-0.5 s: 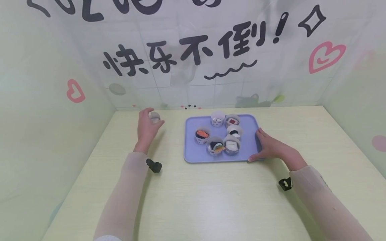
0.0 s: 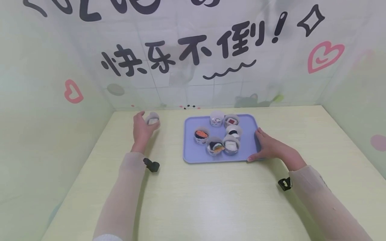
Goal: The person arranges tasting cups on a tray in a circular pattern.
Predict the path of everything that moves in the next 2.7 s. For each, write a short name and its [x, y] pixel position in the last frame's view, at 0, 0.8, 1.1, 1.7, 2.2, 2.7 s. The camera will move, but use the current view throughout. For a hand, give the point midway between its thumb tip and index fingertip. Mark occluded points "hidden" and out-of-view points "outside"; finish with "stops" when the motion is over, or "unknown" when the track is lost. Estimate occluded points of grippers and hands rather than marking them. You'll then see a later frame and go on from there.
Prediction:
small paper tasting cup with white sushi: [153, 120] [152, 121] [154, 120] [163, 117] [175, 116] hidden
left hand: [145, 117] [147, 121] [148, 120] [157, 116] [171, 114] unknown

